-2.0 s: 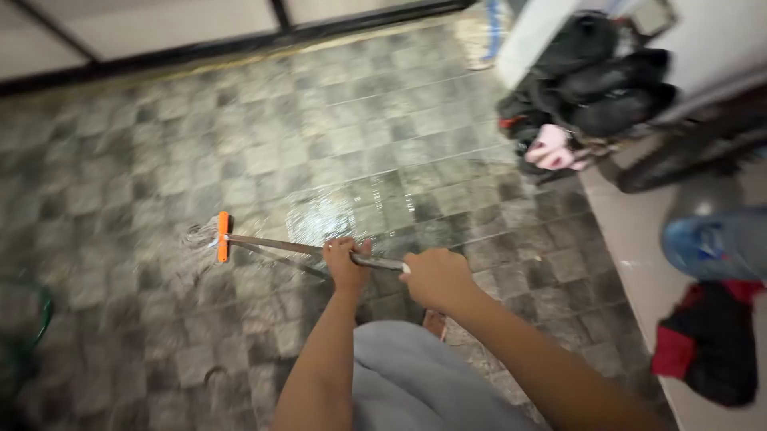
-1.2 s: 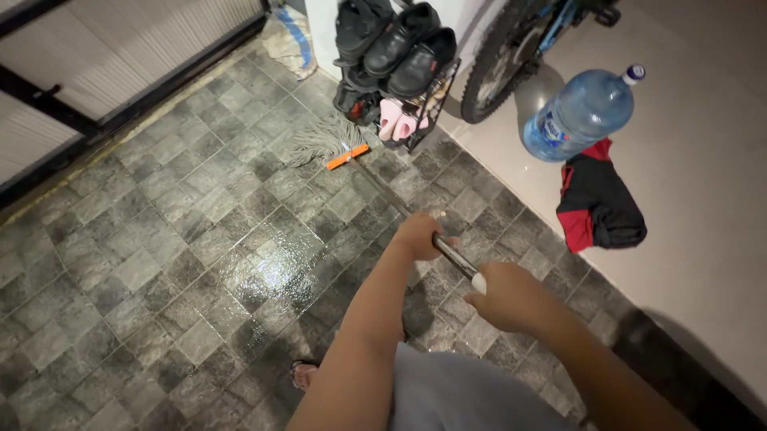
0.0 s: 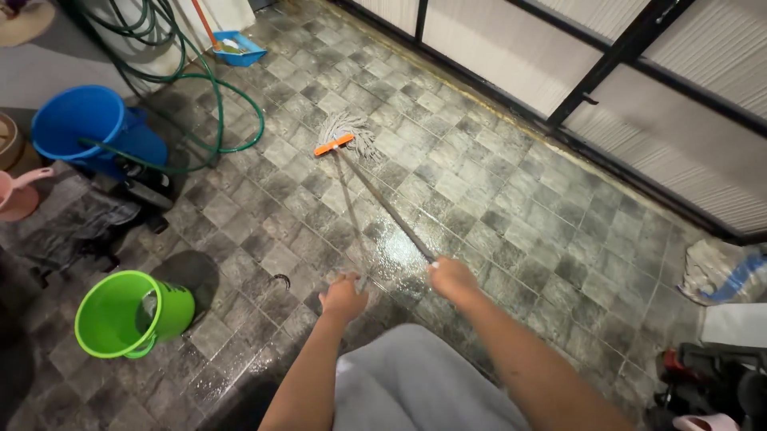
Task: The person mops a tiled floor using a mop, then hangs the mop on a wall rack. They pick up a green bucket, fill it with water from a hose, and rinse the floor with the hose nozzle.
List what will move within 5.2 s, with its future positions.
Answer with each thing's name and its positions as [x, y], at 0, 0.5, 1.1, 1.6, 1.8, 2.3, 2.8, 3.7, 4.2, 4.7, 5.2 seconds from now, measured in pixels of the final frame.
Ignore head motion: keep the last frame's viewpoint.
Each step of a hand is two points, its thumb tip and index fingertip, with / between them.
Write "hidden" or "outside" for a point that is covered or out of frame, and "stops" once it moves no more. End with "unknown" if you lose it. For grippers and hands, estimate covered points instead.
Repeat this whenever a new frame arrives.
string mop with orange clamp and metal handle: [376, 194] [429, 221] [407, 137] [421, 160] [433, 162] [432, 134] [432, 163] [471, 120] [476, 203] [466, 173] [471, 146]
left hand: [367, 293]/[357, 277] [385, 241]/[382, 236] [335, 251]/[334, 247] [438, 222]/[449, 192] [479, 240]/[482, 230] [383, 190]/[387, 174] [393, 202]/[395, 194] [349, 210]/[351, 204] [505, 280]/[506, 267] [447, 222]/[458, 201] [411, 208]/[415, 198]
right hand: [428, 269]/[437, 267] [521, 317]/[520, 306] [438, 187]/[439, 190] [491, 235]/[495, 232] [501, 252]/[502, 253] [453, 184]/[456, 188] [494, 265]/[503, 257] [491, 175]/[492, 183] [533, 293]/[538, 312] [475, 247]/[476, 256] [475, 208]/[478, 215]

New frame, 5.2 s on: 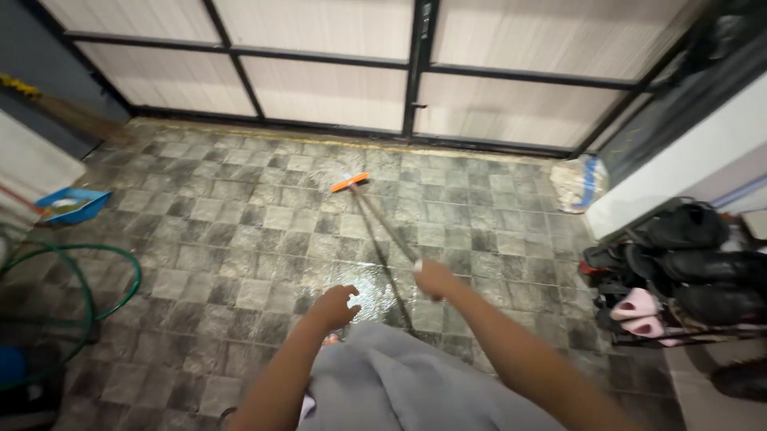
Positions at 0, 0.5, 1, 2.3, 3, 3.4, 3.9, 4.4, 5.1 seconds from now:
string mop with orange clamp and metal handle: [380, 218] [440, 292] [412, 279] [657, 209] [475, 219] [625, 211] [652, 226] [478, 197] [600, 152]
left hand: [360, 309]/[358, 295] [498, 336]/[486, 323] [460, 325]/[452, 317] [682, 283]/[652, 273] [519, 258]/[506, 261] [657, 268]/[638, 266] [665, 294]/[659, 288] [517, 234]/[507, 237] [596, 211]/[603, 207]
right hand: [417, 271]/[422, 275] [552, 361]/[552, 347] [518, 366]/[504, 338] [747, 333]/[744, 327] [566, 274]/[576, 272] [739, 283]/[759, 297] outside [556, 255]/[560, 244] [628, 215]/[637, 217]

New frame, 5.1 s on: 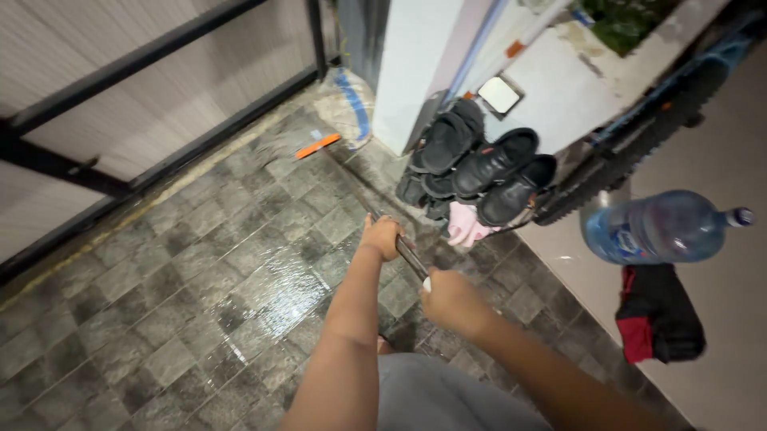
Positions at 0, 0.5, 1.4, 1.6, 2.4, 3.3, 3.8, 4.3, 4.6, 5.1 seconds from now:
string mop with orange clamp and metal handle: [363, 200] [226, 271] [381, 255] [355, 296] outside [410, 408] [406, 296] [401, 353] [399, 425] outside
left hand: [399, 249]/[403, 239] [311, 295]/[297, 294] [444, 298]/[427, 294] [424, 323]/[405, 325] [441, 402]/[421, 416] outside outside outside/[342, 428] outside/[440, 410] outside
right hand: [422, 292]/[431, 282] [337, 343]/[337, 329] [477, 358]/[486, 345] [463, 395]/[469, 377] outside outside [410, 355]/[416, 362] outside outside outside

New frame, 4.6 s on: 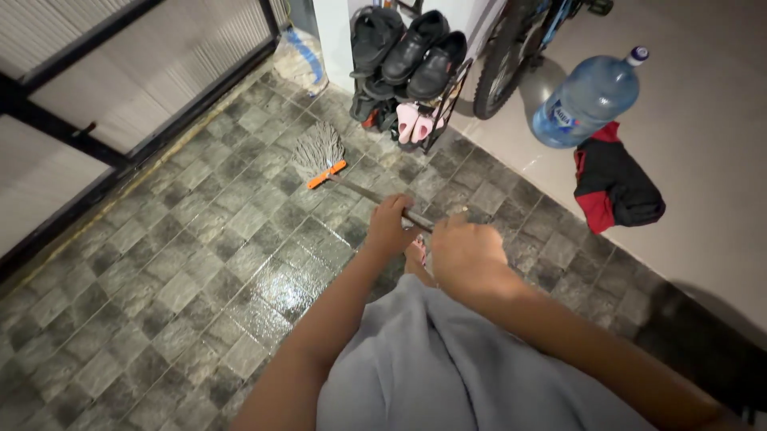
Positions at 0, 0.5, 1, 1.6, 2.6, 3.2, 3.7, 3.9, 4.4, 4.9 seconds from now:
string mop with orange clamp and metal handle: [369, 195] [344, 229] [203, 334] [222, 333] [360, 200] [246, 355] [260, 336] [336, 272] [512, 190] [428, 222]
left hand: [419, 230]/[410, 205] [421, 243]/[407, 236] [297, 326]/[286, 326] [299, 304]/[288, 316] [411, 240]/[401, 237] [330, 335]/[318, 334] [337, 303]/[324, 306] [406, 248]/[390, 257] [539, 216]/[532, 210] [488, 209]/[465, 208]
right hand: [429, 249]/[449, 235] [477, 263]/[477, 247] [341, 323]/[341, 320] [346, 312]/[351, 315] [433, 294]/[424, 255] [370, 361]/[327, 341] [387, 311]/[373, 291] [465, 263]/[450, 243] [654, 209]/[668, 201] [584, 173]/[565, 156]

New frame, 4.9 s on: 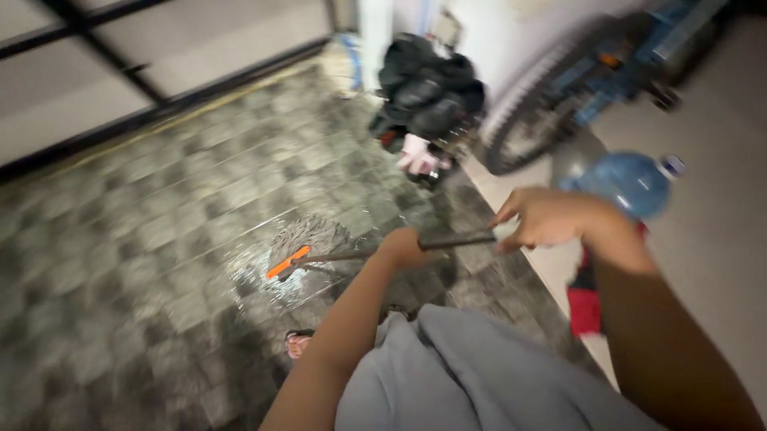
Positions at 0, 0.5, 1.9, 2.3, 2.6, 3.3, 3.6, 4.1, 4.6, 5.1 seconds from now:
string mop with orange clamp and metal handle: [360, 254] [221, 353] outside outside outside outside hidden hidden hidden hidden
left hand: [434, 258]/[415, 250] [286, 357]/[265, 343] outside outside outside unknown
right hand: [498, 252]/[493, 229] [325, 329]/[317, 322] outside outside outside unknown

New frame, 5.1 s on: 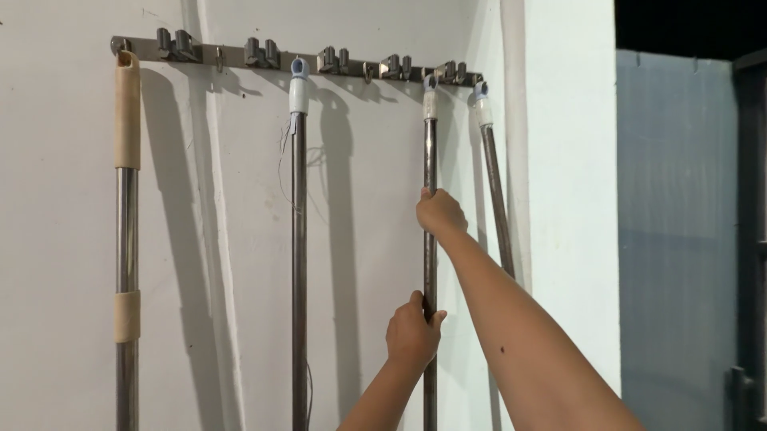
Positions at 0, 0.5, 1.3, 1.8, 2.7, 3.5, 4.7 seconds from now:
string mop with orange clamp and metal handle: [430, 287] [435, 332] stops
left hand: [443, 314]/[424, 312] [370, 414]/[346, 399] unknown
right hand: [427, 189]/[430, 203] [336, 313]/[329, 296] unknown

